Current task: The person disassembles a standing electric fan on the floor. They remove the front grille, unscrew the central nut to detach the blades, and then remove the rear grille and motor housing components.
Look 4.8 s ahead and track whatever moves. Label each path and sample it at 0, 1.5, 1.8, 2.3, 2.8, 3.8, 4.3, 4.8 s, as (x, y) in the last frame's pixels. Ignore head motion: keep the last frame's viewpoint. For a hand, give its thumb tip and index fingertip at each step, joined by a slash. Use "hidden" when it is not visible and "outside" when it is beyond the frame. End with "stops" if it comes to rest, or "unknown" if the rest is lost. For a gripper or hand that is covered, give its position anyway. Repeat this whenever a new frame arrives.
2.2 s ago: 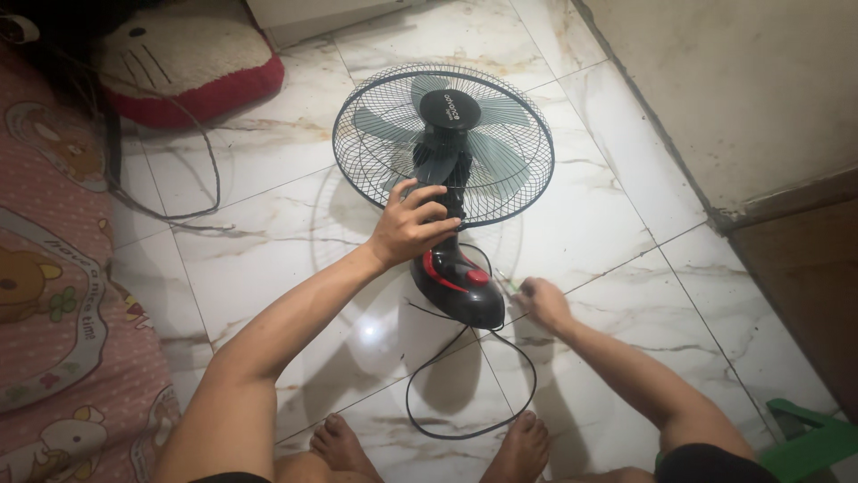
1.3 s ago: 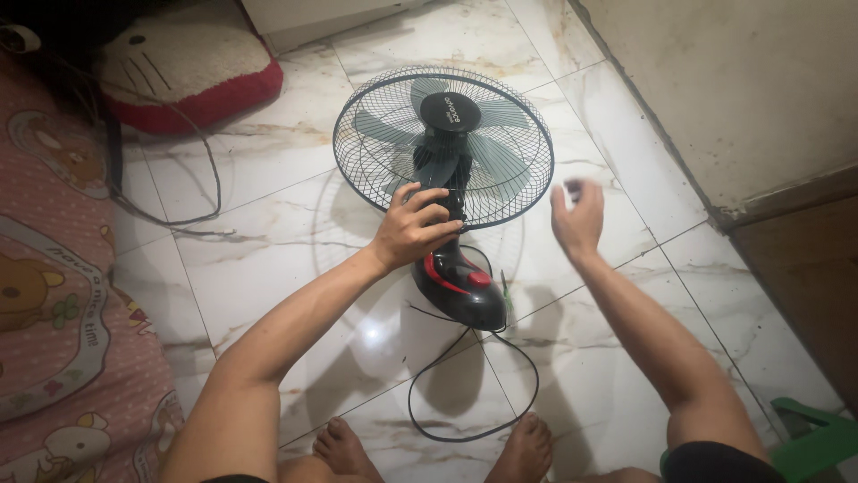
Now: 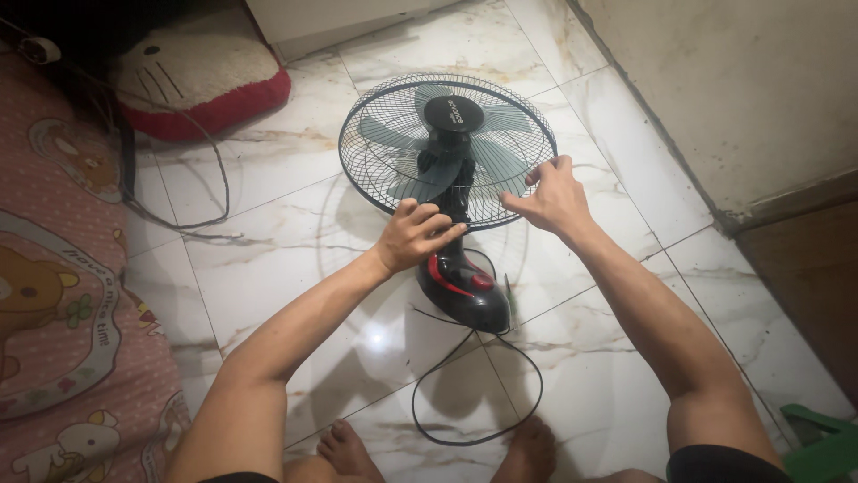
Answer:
black and red electric fan: (449, 204) (471, 201) (479, 203) (477, 198) (484, 184) (480, 178) (468, 188) (451, 202)
front wire grille with black badge: (453, 117) (699, 140) (696, 192) (610, 160) (574, 117) (569, 117) (564, 127) (564, 127)
thin black grille retaining ring: (448, 157) (459, 152) (462, 156) (461, 157) (475, 145) (469, 143) (459, 153) (449, 163)
right hand: (506, 200)/(536, 183) (656, 265)/(684, 265) (649, 293)/(676, 298) (598, 247)/(627, 246) (567, 195)/(591, 195) (564, 192)/(589, 186) (554, 183)/(568, 165) (496, 240)/(499, 233)

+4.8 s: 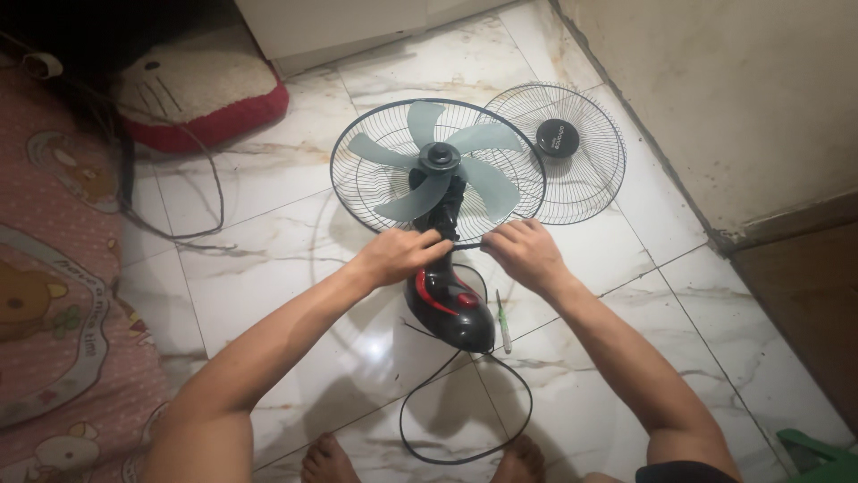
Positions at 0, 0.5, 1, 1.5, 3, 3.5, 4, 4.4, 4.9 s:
black and red electric fan: (440, 212) (434, 220) (435, 218) (434, 218) (458, 216) (463, 218) (464, 215) stops
thin black grille retaining ring: (438, 174) (438, 183) (450, 196) (442, 190) (666, 244) (646, 302) (630, 296) (635, 296) (622, 288)
left hand: (429, 255)/(446, 243) (434, 265)/(449, 242) (422, 258)/(448, 254) (421, 253)/(427, 251) (427, 255)/(413, 253) stops
right hand: (483, 251)/(486, 243) (482, 251)/(484, 244) (477, 247)/(480, 237) (474, 216)/(476, 208) (628, 296)/(630, 284) (581, 346)/(582, 336) (549, 288)/(576, 271) (543, 239)/(579, 219) (542, 234)/(570, 221)

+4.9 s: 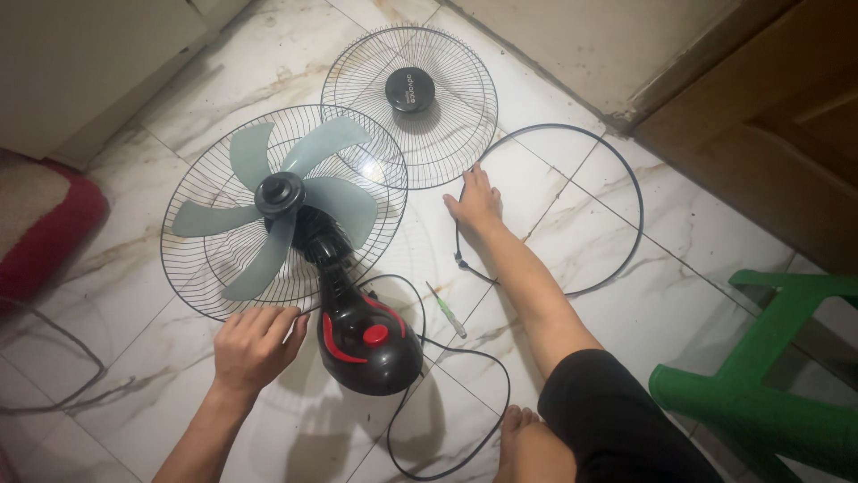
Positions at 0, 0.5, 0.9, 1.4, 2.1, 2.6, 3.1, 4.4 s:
black and red electric fan: (322, 243) (308, 257) (295, 271) (323, 264) (321, 260) (332, 309) (350, 306) (315, 333)
black round blade nut: (277, 190) (277, 190) (277, 190) (277, 190) (277, 190) (277, 190) (277, 190) (314, 270)
left hand: (302, 314)/(293, 314) (299, 327)/(288, 326) (305, 333)/(289, 328) (211, 291)/(151, 294) (228, 285)/(206, 266) (240, 334)/(212, 318) (215, 308)/(149, 293) (280, 318)/(248, 289)
right hand: (447, 200)/(468, 172) (454, 162)/(452, 169) (382, 222)/(395, 206) (396, 236)/(399, 218) (407, 221)/(415, 192) (427, 287)/(433, 254) (431, 290)/(438, 258) (300, 263)/(337, 254)

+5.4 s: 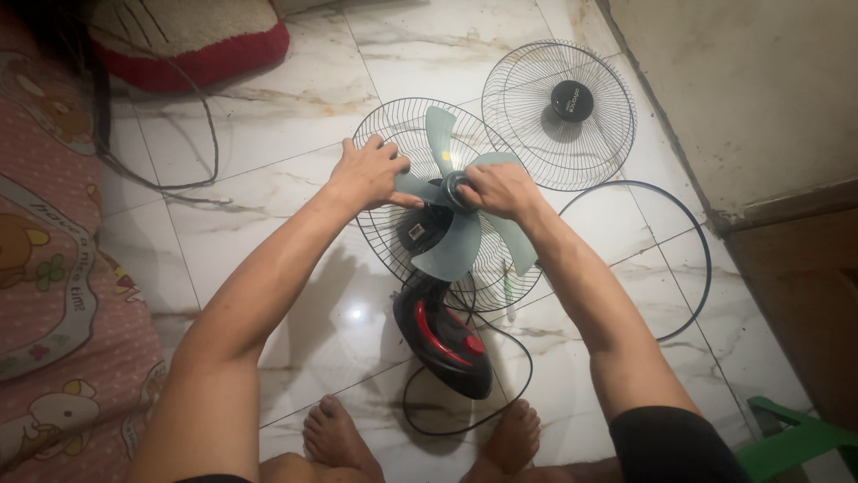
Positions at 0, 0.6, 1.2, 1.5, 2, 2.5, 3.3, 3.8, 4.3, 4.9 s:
black round blade nut: (464, 189) (461, 189) (468, 180) (469, 175) (486, 164) (478, 176) (472, 181) (478, 177) (492, 188) (509, 192)
right hand: (460, 188)/(476, 183) (472, 192)/(474, 179) (472, 195)/(469, 178) (460, 181)/(480, 189) (478, 204)/(464, 177) (467, 186)/(472, 186) (462, 176)/(488, 191) (473, 198)/(461, 179) (477, 173)/(477, 169) (475, 167)/(490, 179)

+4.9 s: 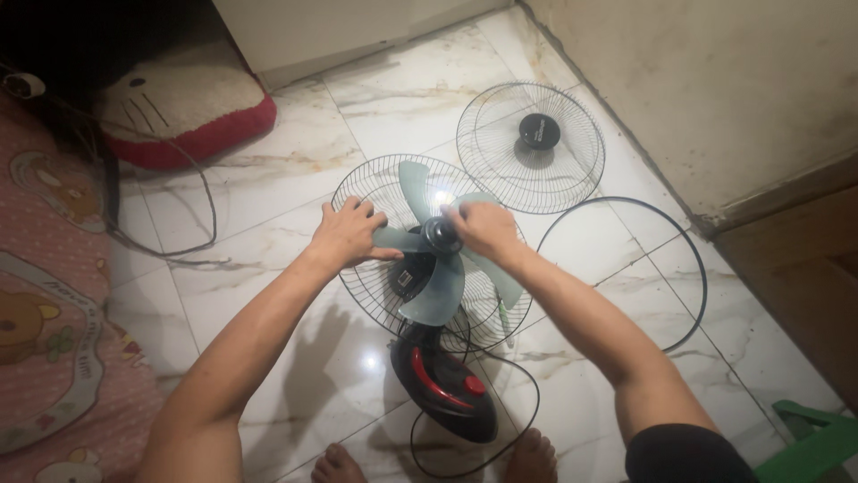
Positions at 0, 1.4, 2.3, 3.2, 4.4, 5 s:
right hand: (449, 215)/(466, 224) (455, 244)/(438, 226) (451, 228)/(469, 232) (454, 241)/(447, 224) (458, 240)/(443, 215) (444, 233)/(458, 225)

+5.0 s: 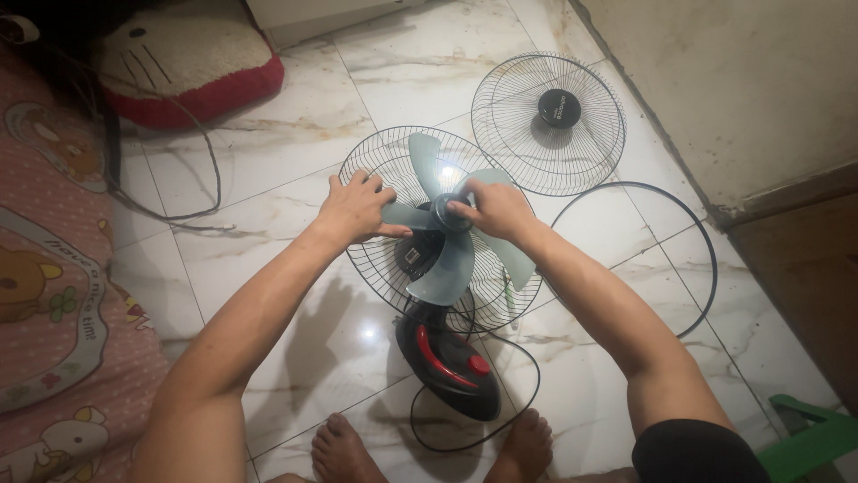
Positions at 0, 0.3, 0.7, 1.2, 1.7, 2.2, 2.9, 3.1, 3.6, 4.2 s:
black round blade nut: (457, 209) (456, 209) (456, 208) (457, 206) (457, 205) (456, 206) (460, 204) (459, 203) (470, 181) (551, 195)
right hand: (453, 209)/(467, 201) (467, 211)/(465, 193) (457, 214)/(464, 201) (459, 215)/(460, 199) (464, 212)/(454, 194) (464, 200)/(458, 183) (469, 218)/(453, 200) (462, 210)/(459, 197) (464, 170)/(480, 188) (548, 206)/(558, 189)

